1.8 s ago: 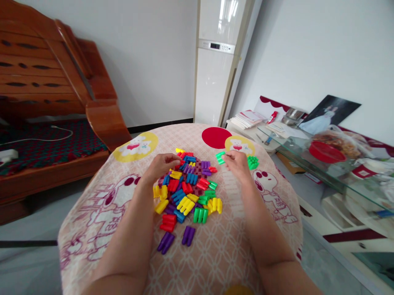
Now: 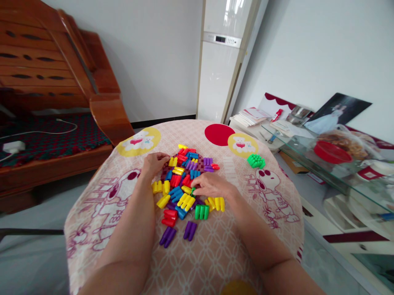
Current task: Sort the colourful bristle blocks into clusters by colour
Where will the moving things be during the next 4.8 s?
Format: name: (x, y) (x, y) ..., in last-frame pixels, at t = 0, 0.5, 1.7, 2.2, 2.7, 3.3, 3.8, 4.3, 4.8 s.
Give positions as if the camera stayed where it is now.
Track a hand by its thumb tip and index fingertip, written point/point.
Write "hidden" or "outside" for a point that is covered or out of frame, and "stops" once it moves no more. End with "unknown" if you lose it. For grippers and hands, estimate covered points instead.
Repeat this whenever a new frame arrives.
green bristle block: (194, 191) (228, 167) (253, 181) (257, 169) (259, 166) (259, 167) (259, 167) (259, 167) hidden
green bristle block: (215, 182) (215, 182) (215, 182) (215, 182) (215, 182) (215, 182) (215, 182) (225, 172) (253, 158)
right hand: (195, 194)/(196, 194) (224, 162)/(226, 163) (252, 179)/(256, 179) (255, 167)/(255, 168) (262, 164)/(258, 166) (262, 162)/(258, 165) (228, 170)/(227, 174) (225, 169)/(225, 173) (253, 159)/(253, 160)

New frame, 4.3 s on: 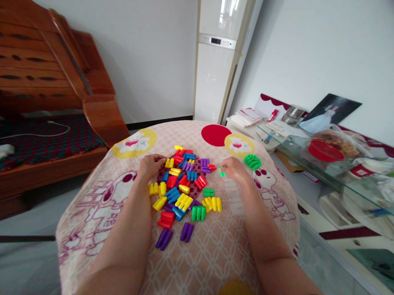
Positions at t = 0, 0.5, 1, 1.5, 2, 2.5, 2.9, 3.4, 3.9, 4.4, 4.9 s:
green bristle block: (222, 172) (249, 158) hidden hidden hidden hidden hidden hidden hidden hidden hidden
green bristle block: (209, 193) (209, 193) (209, 193) (209, 178) (252, 165) (250, 165) hidden hidden hidden hidden hidden
green three-prong bristle block: (199, 213) (199, 213) (199, 213) (199, 213) (199, 213) (199, 213) (198, 215) (207, 188) (214, 165) (237, 173) (268, 162)
right hand: (222, 170)/(221, 173) (249, 159)/(249, 160) (232, 165)/(231, 167) (212, 180)/(212, 180) (258, 167)/(255, 165) (253, 163)/(252, 161) (195, 218)/(198, 208) (186, 213)/(185, 213) (217, 164)/(215, 163) (239, 168)/(236, 169) (270, 160)/(270, 160)

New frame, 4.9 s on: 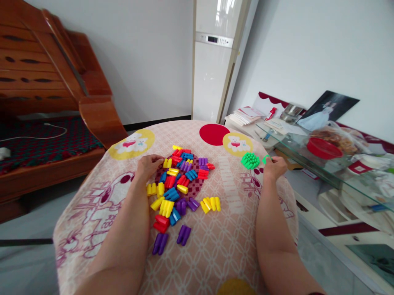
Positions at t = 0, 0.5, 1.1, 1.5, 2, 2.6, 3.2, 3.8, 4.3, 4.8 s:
green three-prong bristle block: (266, 160) (263, 161) (258, 164) (258, 164) (258, 164) (258, 164) hidden hidden hidden hidden
purple bristle block: (203, 161) (203, 161) (203, 161) (203, 161) (196, 164) (209, 161) (225, 154) (222, 157) stops
purple bristle block: (185, 166) (185, 166) (185, 166) (185, 166) (185, 166) (185, 166) (185, 166) (185, 167) (215, 153) (223, 157)
right hand: (269, 158)/(268, 158) (264, 159)/(263, 161) (231, 152)/(229, 154) (204, 164)/(200, 166) (199, 168)/(193, 159) (211, 156)/(208, 158) (225, 155)/(223, 152) (187, 173)/(180, 169) (217, 157)/(213, 154) (224, 157)/(221, 157)

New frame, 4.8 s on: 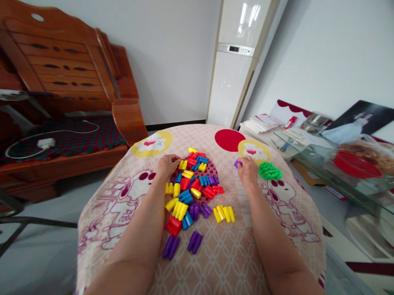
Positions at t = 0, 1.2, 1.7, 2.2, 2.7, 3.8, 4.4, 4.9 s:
purple bristle block: (213, 179) (246, 166) (243, 161) (243, 161) (244, 161) hidden (242, 163) (242, 163)
purple bristle block: (206, 210) (206, 210) (206, 210) (206, 210) (206, 210) (206, 210) (219, 194) (228, 183)
right hand: (239, 163)/(236, 163) (249, 160)/(250, 164) (251, 161)/(250, 160) (249, 160)/(243, 156) (237, 157)/(241, 160) unknown

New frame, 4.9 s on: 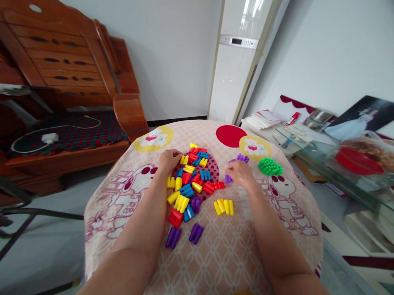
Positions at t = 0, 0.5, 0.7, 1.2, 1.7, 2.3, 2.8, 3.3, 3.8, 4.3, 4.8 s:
purple bristle block: (228, 178) (230, 175) (230, 175) (230, 175) (238, 169) (246, 161) hidden hidden hidden hidden hidden
purple bristle block: (195, 203) (195, 203) (195, 203) (195, 203) (195, 203) (195, 203) (195, 203) (201, 183) (242, 164) (240, 165) (243, 164)
right hand: (227, 169)/(228, 171) (236, 163)/(236, 163) (241, 160)/(240, 161) (236, 161)/(237, 162) unknown

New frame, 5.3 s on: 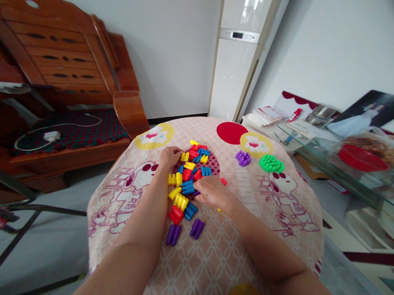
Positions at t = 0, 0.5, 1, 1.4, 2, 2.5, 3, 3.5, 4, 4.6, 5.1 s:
purple bristle block: (196, 193) (222, 162) (240, 158) (238, 157) (243, 159) hidden hidden hidden hidden hidden hidden
purple bristle block: hidden (196, 170) (196, 170) (196, 170) (194, 176) (192, 181) (211, 162) (207, 163) (228, 151) (239, 157) (239, 157)
left hand: (180, 154)/(182, 153) (180, 154)/(182, 153) (180, 154)/(183, 153) (180, 154)/(183, 153) (180, 154)/(183, 153) (181, 153)/(183, 152) (180, 154)/(182, 153) (195, 156)/(195, 156) (198, 167)/(194, 167) (182, 147)/(183, 146) (188, 165)/(184, 159)
right hand: (198, 195)/(199, 193) (225, 163)/(223, 163) (239, 155)/(238, 155) (239, 156)/(239, 156) (202, 170)/(199, 173) (194, 180)/(190, 179) (209, 164)/(207, 161) (209, 161)/(209, 160) (231, 151)/(232, 150) (239, 158)/(238, 159) (236, 155)/(236, 155)

